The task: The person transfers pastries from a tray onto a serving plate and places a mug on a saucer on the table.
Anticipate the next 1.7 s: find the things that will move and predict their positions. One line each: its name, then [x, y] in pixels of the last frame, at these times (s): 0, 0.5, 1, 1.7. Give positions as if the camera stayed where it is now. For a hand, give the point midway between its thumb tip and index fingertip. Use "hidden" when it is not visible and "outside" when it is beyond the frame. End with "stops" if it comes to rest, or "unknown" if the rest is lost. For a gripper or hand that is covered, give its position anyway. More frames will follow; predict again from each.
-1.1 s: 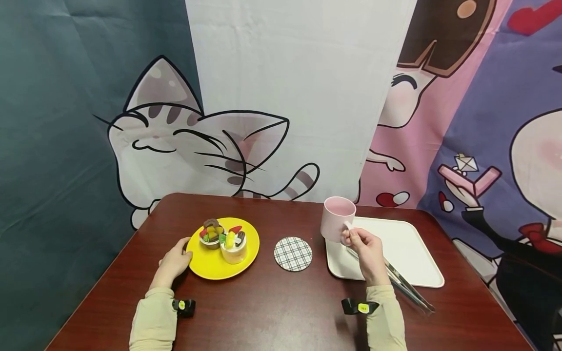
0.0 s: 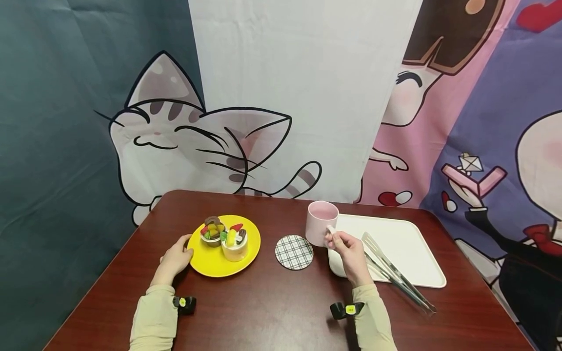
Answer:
pink mug: [321, 223] [301, 231] [293, 236] [298, 238]
right hand: [330, 239] [313, 245] [306, 249] [314, 254]

